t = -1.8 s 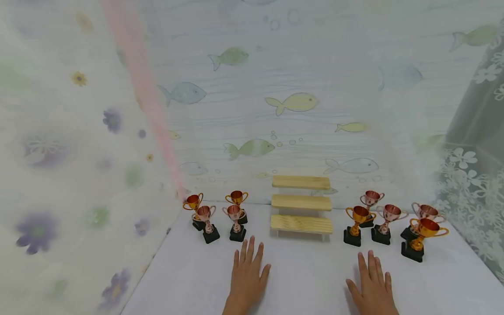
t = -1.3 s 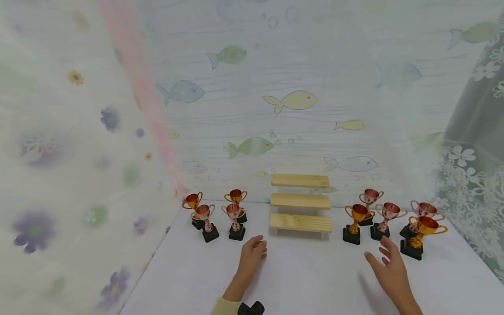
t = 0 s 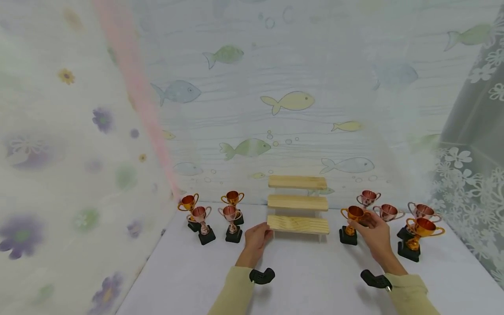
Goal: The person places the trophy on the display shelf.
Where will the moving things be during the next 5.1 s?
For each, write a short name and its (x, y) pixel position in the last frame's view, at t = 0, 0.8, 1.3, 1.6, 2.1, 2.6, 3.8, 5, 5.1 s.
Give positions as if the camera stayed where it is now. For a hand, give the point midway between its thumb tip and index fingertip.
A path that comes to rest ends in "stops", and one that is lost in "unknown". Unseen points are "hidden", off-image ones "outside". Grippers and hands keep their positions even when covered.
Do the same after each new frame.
gold trophy with black base: (351, 225) (352, 224) (354, 221) (349, 215) (323, 194) (297, 169) (280, 165) stops
right hand: (353, 214) (353, 213) (352, 212) (347, 204) (321, 183) (296, 159) (278, 156) (290, 167) (294, 170)

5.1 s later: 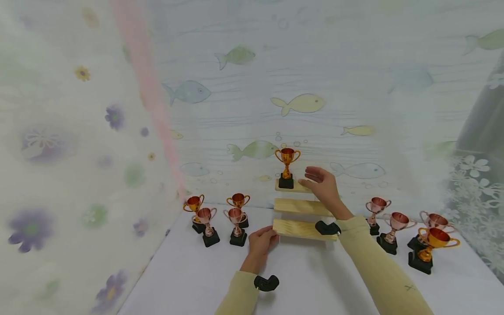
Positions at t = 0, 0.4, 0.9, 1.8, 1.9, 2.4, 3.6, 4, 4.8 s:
gold trophy with black base: (428, 250) (428, 250) (428, 250) (428, 250) (430, 251) (430, 251) (417, 253) (388, 253) (358, 226)
right hand: (301, 174) (335, 190) (397, 211) (443, 234) (439, 234) (434, 232) (420, 234) (388, 235) (361, 211)

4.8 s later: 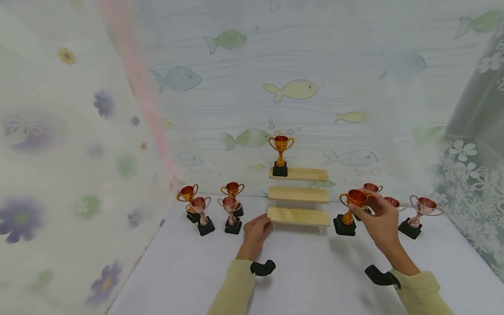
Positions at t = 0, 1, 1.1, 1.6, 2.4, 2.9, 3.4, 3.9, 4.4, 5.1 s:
gold trophy with black base: (350, 213) (320, 161) (319, 161) (310, 159) (301, 157) stops
right hand: (353, 198) (321, 148) (319, 148) (309, 146) (299, 145) (303, 148) (323, 159) (360, 171) (390, 181) (387, 198)

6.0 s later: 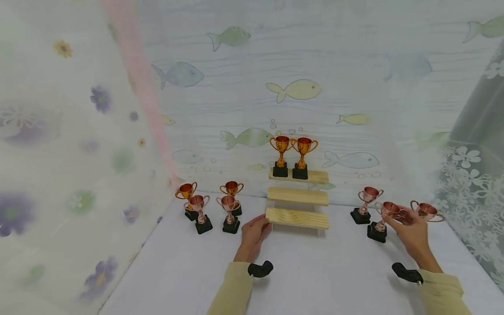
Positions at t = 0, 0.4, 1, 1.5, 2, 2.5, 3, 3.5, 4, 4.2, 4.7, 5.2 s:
rose-bronze trophy with black base: (382, 222) (383, 223) (385, 225) (375, 207) (355, 185) (336, 170) (325, 164) stops
right hand: (385, 212) (385, 212) (386, 214) (377, 197) (357, 175) (339, 159) (327, 152) (324, 149) (324, 149) (325, 152) (346, 157) (402, 172)

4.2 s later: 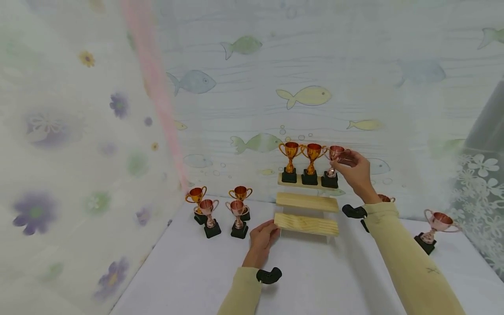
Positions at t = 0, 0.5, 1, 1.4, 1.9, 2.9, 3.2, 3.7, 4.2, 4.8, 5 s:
rose-bronze trophy with black base: (433, 232) (433, 232) (433, 232) (433, 232) (433, 232) (429, 231) (429, 234) (429, 240) (420, 244) (391, 243) (381, 237)
right hand: (334, 157) (356, 163) (415, 178) (460, 203) (453, 221) (434, 225) (435, 227) (434, 228) (426, 229) (398, 230) (387, 226)

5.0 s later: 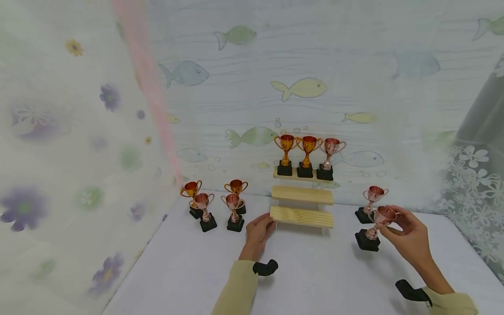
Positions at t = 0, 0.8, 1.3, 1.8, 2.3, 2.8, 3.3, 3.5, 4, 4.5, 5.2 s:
rose-bronze trophy with black base: (375, 228) (343, 192) (335, 184) (329, 182) stops
right hand: (381, 217) (346, 181) (337, 173) (329, 170) (328, 169) (326, 170) (351, 172) (372, 171) (391, 180) (383, 192) (376, 194)

